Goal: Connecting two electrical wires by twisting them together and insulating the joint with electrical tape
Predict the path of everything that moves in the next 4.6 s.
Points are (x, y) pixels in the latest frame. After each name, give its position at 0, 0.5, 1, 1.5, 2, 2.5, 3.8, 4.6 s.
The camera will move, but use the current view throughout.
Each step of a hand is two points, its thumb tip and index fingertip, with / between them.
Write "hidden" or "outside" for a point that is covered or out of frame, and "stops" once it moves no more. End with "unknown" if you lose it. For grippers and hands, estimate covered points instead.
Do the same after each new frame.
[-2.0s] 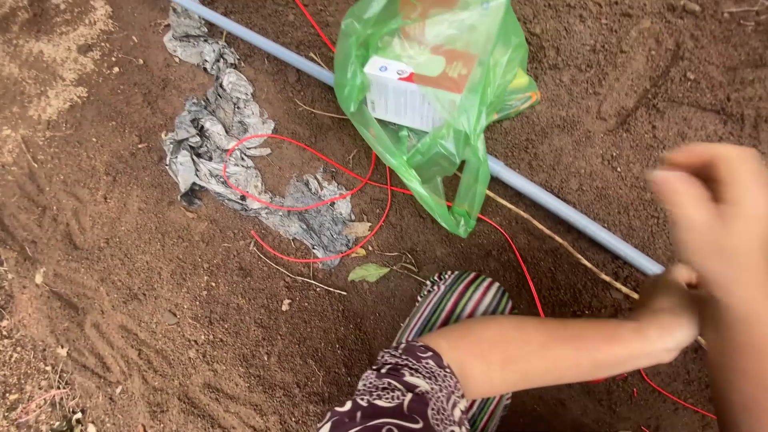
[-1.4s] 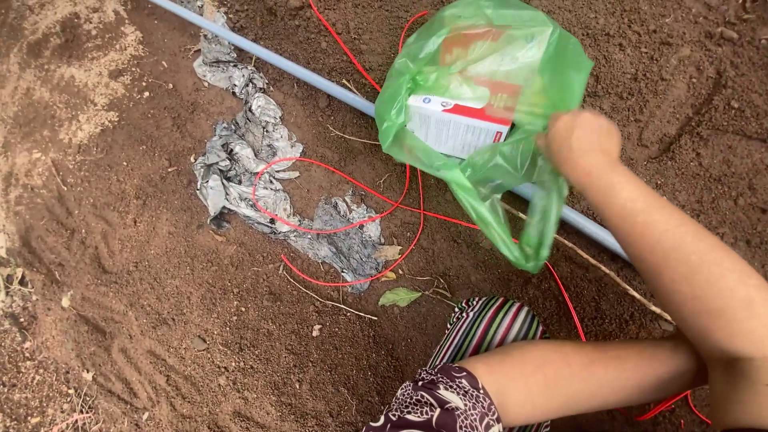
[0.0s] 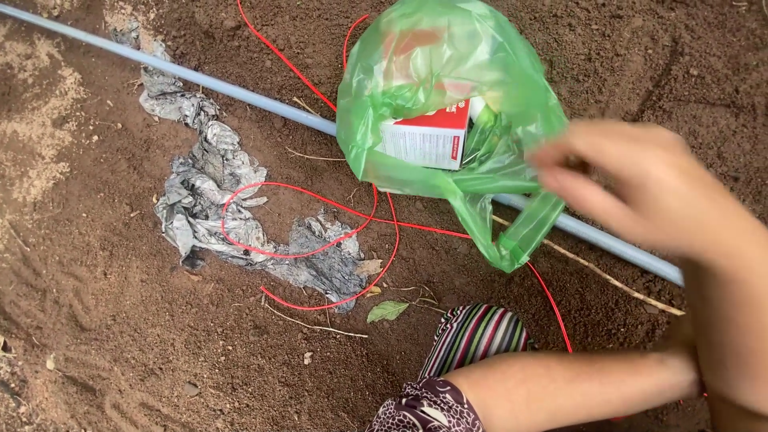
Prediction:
red electrical wire: (538, 276) (544, 284) (604, 310) (646, 310) (621, 301) (601, 295) (647, 309) (641, 305)
red electrical wire: (755, 397) (755, 397) (755, 397) (755, 397) (699, 391) outside outside outside
left hand: outside outside outside (756, 337)/outside outside (765, 360)/outside outside outside

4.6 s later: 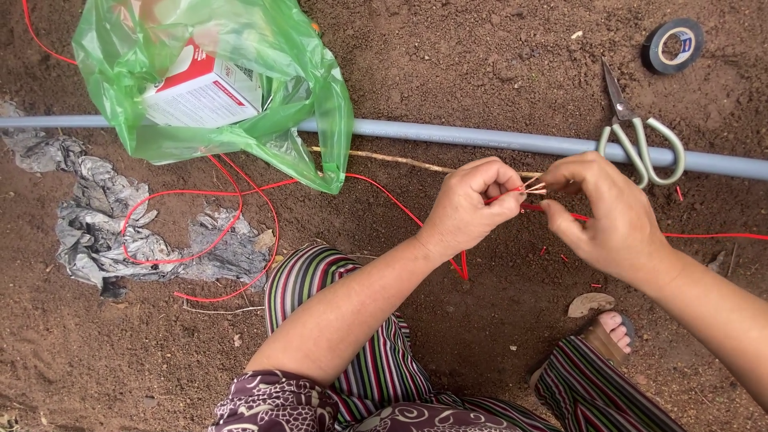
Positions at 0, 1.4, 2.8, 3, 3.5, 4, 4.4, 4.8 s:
red electrical wire: (682, 235) (678, 231) (658, 219) (662, 228) (654, 225) (656, 226) (672, 235) (642, 226)
left hand: (513, 201)/(518, 198) (510, 203)/(512, 201) (502, 196)/(502, 195) (502, 196)/(503, 194) (499, 192)/(495, 190) (504, 190)/(507, 186) (503, 193)/(507, 189) (499, 192)/(499, 192)
right hand: (549, 200)/(552, 176) (543, 188)/(543, 189) (530, 201)/(535, 177) (528, 190)/(531, 178) (528, 190)/(524, 198) (530, 193)/(533, 169) (524, 181)/(528, 176) (529, 190)/(532, 195)

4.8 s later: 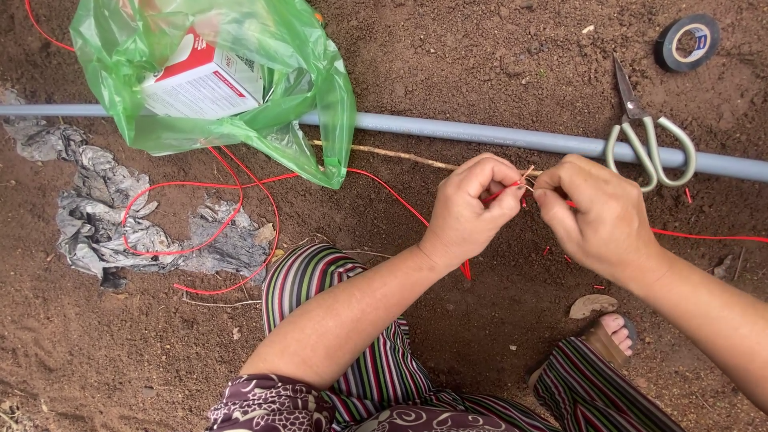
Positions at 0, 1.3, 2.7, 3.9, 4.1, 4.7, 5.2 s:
red electrical wire: (672, 234) (671, 237) (671, 231) (662, 234) (662, 234) (696, 238) (651, 228)
right hand: (546, 190)/(548, 195) (538, 180)/(549, 191) (539, 177)/(552, 193) (536, 179)/(543, 184) (531, 183)/(526, 189) (527, 188)/(522, 181) (522, 178)/(526, 172)

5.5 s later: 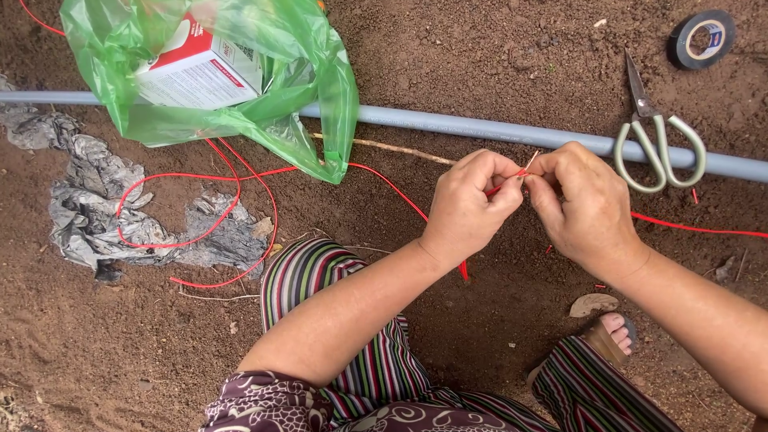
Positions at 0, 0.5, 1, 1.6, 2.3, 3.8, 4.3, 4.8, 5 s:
red electrical wire: (377, 173) (377, 173) (399, 170) (409, 182) (389, 180) (372, 169) (373, 166) stops
red electrical wire: (660, 222) (687, 244) (745, 243) (730, 251) (660, 226) (734, 245) (618, 239) (659, 230) (657, 230)
black electrical tape roll: (703, 40) (703, 40) (703, 40) (707, 24) (630, 137) (542, 202) (546, 217) (595, 126) (574, 124)
left hand: (512, 183)/(512, 183) (513, 184)/(519, 178) (542, 203)/(539, 204) (532, 198)/(531, 196) (533, 187)/(539, 157) (529, 228)/(522, 222) (520, 243)/(521, 233) (505, 193)/(515, 187) (506, 189)/(519, 183)
right hand: (535, 176)/(541, 174) (540, 195)/(544, 164) (556, 207)/(557, 171) (668, 70)/(697, 39) (637, 172)/(631, 152) (566, 197)/(577, 186) (588, 176)/(591, 182) (631, 128)/(637, 135) (600, 124)/(603, 130)

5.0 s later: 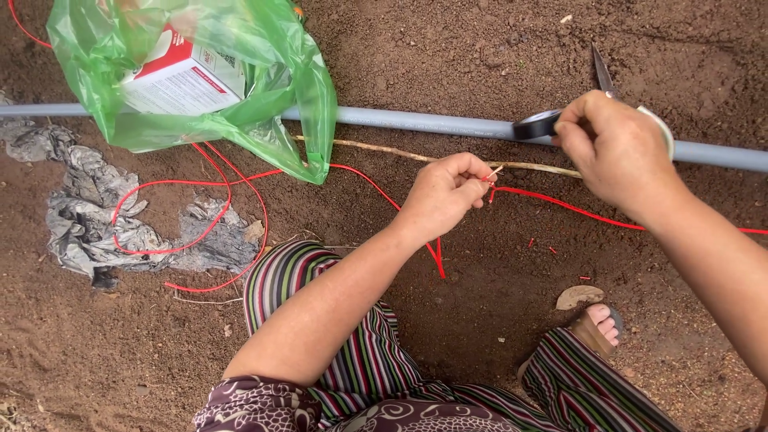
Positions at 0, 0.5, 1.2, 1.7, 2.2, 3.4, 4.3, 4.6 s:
red electrical wire: (359, 173) (355, 177) (356, 178) (363, 183) (402, 187) (413, 211) (361, 189) (363, 187)
red electrical wire: (622, 223) (694, 232) (638, 234) (663, 230) outside outside (707, 242) (693, 253)
black electrical tape roll: (540, 126) (497, 165) (498, 162) (515, 173) (659, 187) hidden (517, 269) (515, 256)
left hand: (481, 189)/(493, 184) (489, 194)/(492, 185) (483, 191)/(490, 179) (490, 194)/(492, 182) (518, 190)/(522, 182) (538, 219)/(537, 222) (505, 212)/(508, 220) (504, 199)/(506, 206)
right hand: (566, 125)/(569, 130) (520, 177)/(519, 175) (504, 193)/(505, 189) (516, 193)/(519, 178) (559, 192)/(546, 184) (566, 228)/(572, 218) (553, 240)/(546, 223) (516, 281)/(545, 230)

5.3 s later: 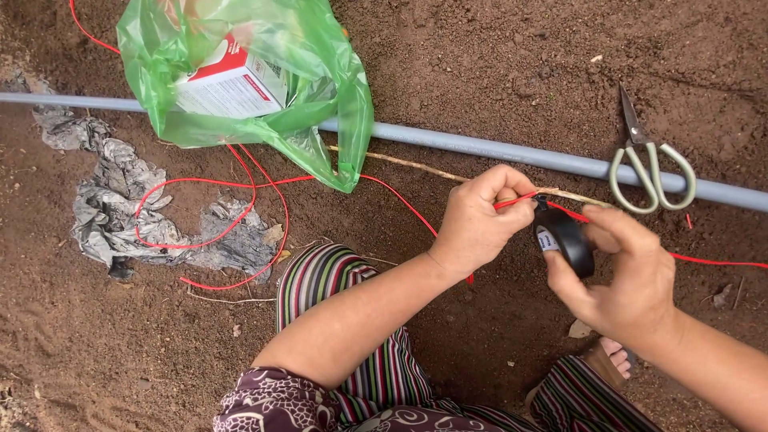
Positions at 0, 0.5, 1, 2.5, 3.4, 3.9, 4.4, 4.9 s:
red electrical wire: (686, 258) (751, 270) (758, 269) (635, 240) (632, 275) (644, 275) (635, 283) (654, 238)
black electrical tape roll: (563, 241) (597, 225) (607, 217) (587, 167) (567, 181) (561, 198) (526, 227) (521, 215)
left hand: (528, 206)/(530, 201) (532, 216)/(539, 212) (523, 201)/(537, 197) (524, 198)/(524, 195) (529, 214)/(537, 195) (527, 207)/(536, 196) (532, 202)/(533, 198) (512, 181)/(515, 171)
right hand: (559, 245)/(604, 205) (621, 216)/(661, 153) (639, 200)/(665, 142) (618, 214)/(596, 136) (597, 169)/(566, 191) (583, 193)/(565, 212) (546, 232)/(535, 221) (514, 242)/(543, 199)

